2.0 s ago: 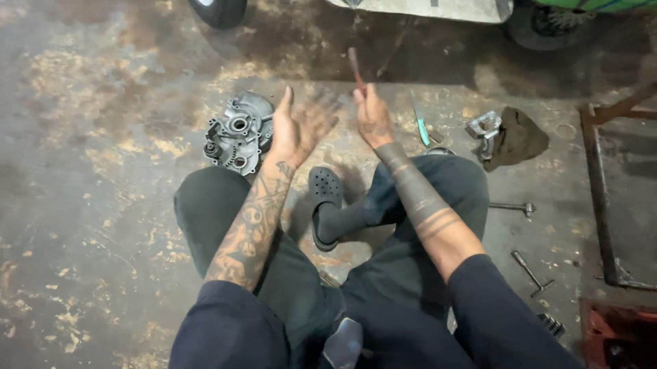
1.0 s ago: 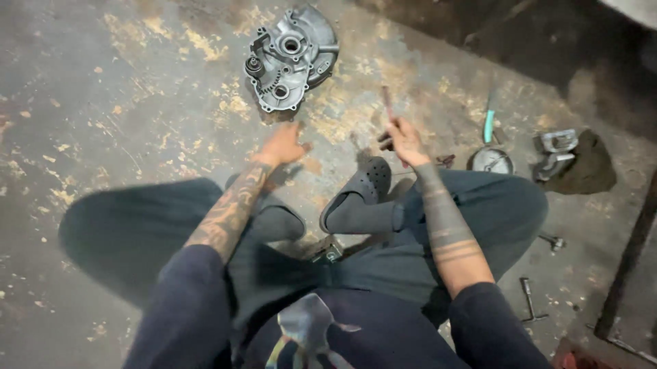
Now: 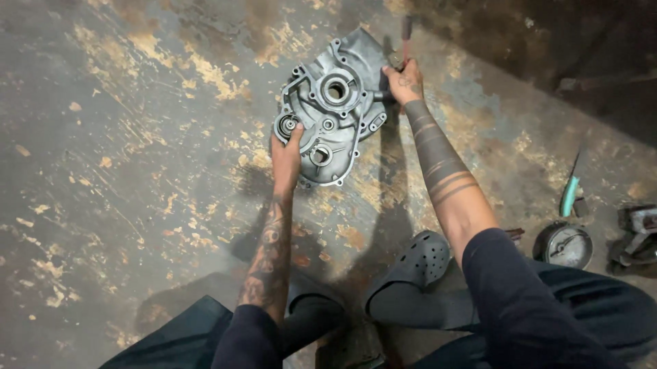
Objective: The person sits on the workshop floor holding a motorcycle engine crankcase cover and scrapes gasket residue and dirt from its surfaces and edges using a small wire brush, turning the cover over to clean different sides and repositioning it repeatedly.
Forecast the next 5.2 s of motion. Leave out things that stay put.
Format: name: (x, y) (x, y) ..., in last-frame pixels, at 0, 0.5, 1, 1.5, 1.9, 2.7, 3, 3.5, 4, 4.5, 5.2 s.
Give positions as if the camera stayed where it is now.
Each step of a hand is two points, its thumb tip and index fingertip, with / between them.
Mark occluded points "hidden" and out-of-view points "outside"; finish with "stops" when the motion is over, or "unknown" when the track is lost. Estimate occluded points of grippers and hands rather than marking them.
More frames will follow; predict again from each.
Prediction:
grey metal crankcase cover: (332, 106) (344, 116) (394, 213) (389, 228) (385, 239) (389, 269) (398, 273) (396, 277) (393, 276) (393, 269) (389, 266)
small red-handled wire brush: (407, 54) (416, 93) (454, 174) (446, 182) (453, 171) (454, 200) (436, 243) (439, 243) (425, 247) (407, 262) (416, 269)
left hand: (299, 128)/(286, 123) (318, 163)/(284, 135) (318, 242)/(307, 202) (315, 245)/(309, 208) (323, 257)/(315, 215) (349, 249)/(339, 217) (349, 250)/(339, 221) (350, 255)/(341, 225) stops
right hand: (386, 68)/(401, 68) (405, 87)/(401, 91) (458, 157)/(437, 162) (450, 166)/(432, 171) (438, 161)/(442, 168) (439, 208)/(449, 208) (441, 252)/(440, 239) (444, 256)/(432, 239) (435, 258)/(421, 242) (424, 271)/(414, 258) (423, 275)/(416, 264)

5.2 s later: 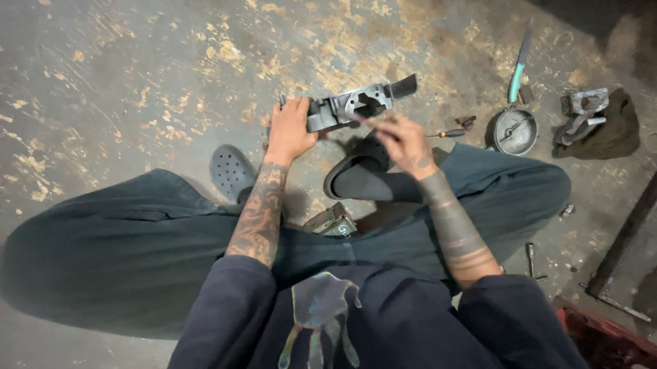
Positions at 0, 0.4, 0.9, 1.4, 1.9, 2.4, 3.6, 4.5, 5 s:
small red-handled wire brush: (374, 126) (383, 113) (378, 116) (389, 114) (380, 119) (384, 123) (408, 124) (373, 127) (381, 127)
left hand: (316, 134)/(310, 104) (334, 131)/(316, 79) (361, 133)/(346, 91) (359, 132)/(343, 94) (357, 134)/(342, 99) (355, 135)/(340, 97) stops
right hand: (380, 132)/(373, 121) (382, 127)/(376, 111) (382, 129)/(377, 112) (393, 125)/(387, 112) (385, 133)/(378, 121) (385, 138)/(384, 130) (412, 140)/(412, 127) (383, 140)/(378, 126) (385, 141)/(378, 126)

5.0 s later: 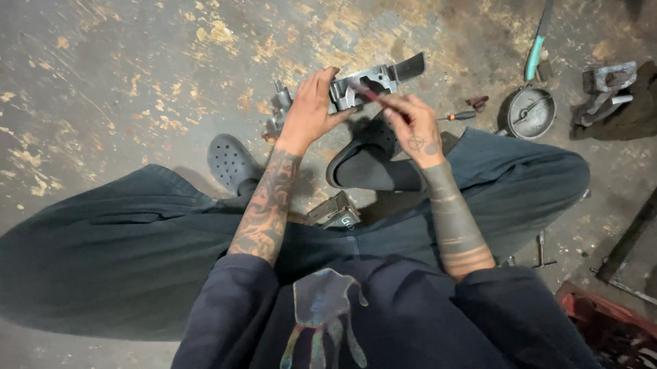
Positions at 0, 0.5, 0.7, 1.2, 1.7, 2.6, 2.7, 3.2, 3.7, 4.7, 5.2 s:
small red-handled wire brush: (382, 101) (387, 97) (388, 97) (389, 102) (389, 101) (408, 94) (410, 93) (438, 72) (425, 42) (435, 29) (417, 31)
left hand: (355, 110)/(334, 66) (354, 110)/(335, 67) (353, 110)/(335, 66) (352, 111)/(335, 68) (354, 112)/(337, 68) (353, 104)/(338, 69) (352, 104)/(338, 68) (349, 107)/(338, 71) (347, 108)/(335, 72) (350, 111)/(335, 78) (355, 117)/(346, 80)
right hand: (387, 116)/(379, 101) (392, 114)/(386, 99) (396, 112)/(387, 97) (403, 114)/(390, 100) (400, 107)/(393, 98) (416, 109)/(413, 95) (418, 105)/(417, 93) (443, 70)/(441, 70) (417, 40)/(422, 42) (431, 30)/(439, 36) (413, 38)/(417, 40)

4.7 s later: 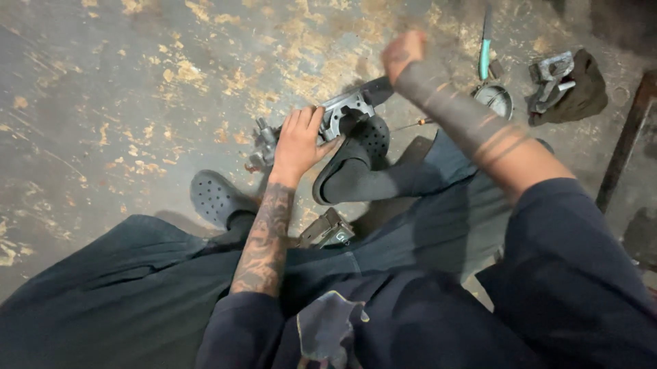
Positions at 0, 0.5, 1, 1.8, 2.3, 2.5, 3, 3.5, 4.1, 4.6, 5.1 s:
grey metal crankcase cover: (328, 119) (331, 110) (327, 106) (338, 123) (338, 133) (340, 131) (341, 139) (333, 132) (333, 136) stops
small red-handled wire brush: (404, 51) (390, 54) (384, 46) (350, 70) (319, 89) (348, 79) (335, 96) (347, 89) (344, 96) (344, 97) (346, 102)
left hand: (338, 134)/(321, 104) (342, 139)/(330, 105) (337, 143)/(339, 110) (351, 168)/(353, 138) (355, 169)/(358, 151) (357, 179)/(351, 148) (299, 146)/(276, 139) (305, 153)/(274, 141) (308, 162)/(276, 144) stops
right hand: (401, 52)/(409, 58) (386, 61)/(390, 63) (370, 50)/(373, 49) (352, 70)/(348, 63) (320, 92)/(317, 89) (355, 77)/(347, 74) (341, 92)/(335, 87) (353, 91)/(354, 85) (348, 97)/(348, 96) stops

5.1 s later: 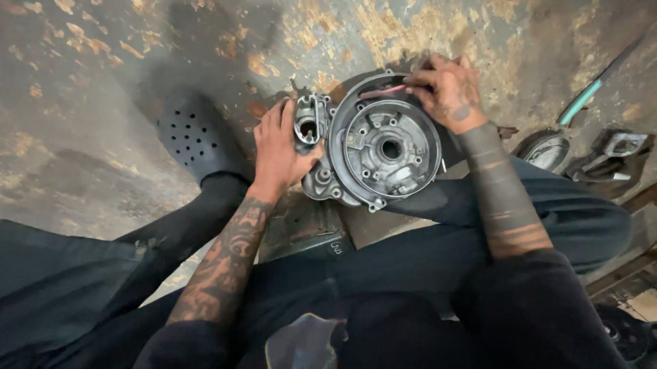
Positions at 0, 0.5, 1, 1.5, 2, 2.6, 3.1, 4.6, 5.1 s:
small red-handled wire brush: (407, 87) (413, 94) (412, 79) (415, 78) (433, 91) (403, 68) (415, 93) (446, 94) (465, 76)
right hand: (415, 87)/(414, 82) (417, 94)/(419, 88) (414, 83)/(410, 73) (409, 77)/(410, 75) (437, 91)/(440, 83) (406, 70)/(397, 61) (408, 100)/(406, 87) (440, 94)/(439, 91) (448, 76)/(456, 72)

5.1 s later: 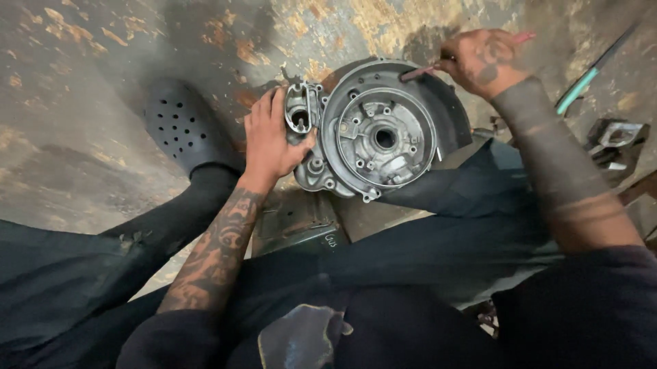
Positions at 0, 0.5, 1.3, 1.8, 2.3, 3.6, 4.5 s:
grey metal crankcase cover: (370, 130) (371, 126) (375, 125) (363, 121) (376, 113) (484, 75) outside
small red-handled wire brush: (457, 58) (496, 104) (506, 119) (532, 132) (500, 93) (614, 53) outside
left hand: (315, 132)/(282, 86) (314, 126)/(281, 81) (311, 124)/(278, 78) (302, 118)/(274, 72) (287, 102)/(269, 81) (401, 126)/(422, 40) (362, 53)/outside
right hand: (440, 60)/(447, 55) (475, 97)/(480, 92) (479, 115)/(496, 118) (511, 125)/(522, 127) (480, 89)/(480, 107) (580, 48)/(606, 33) outside

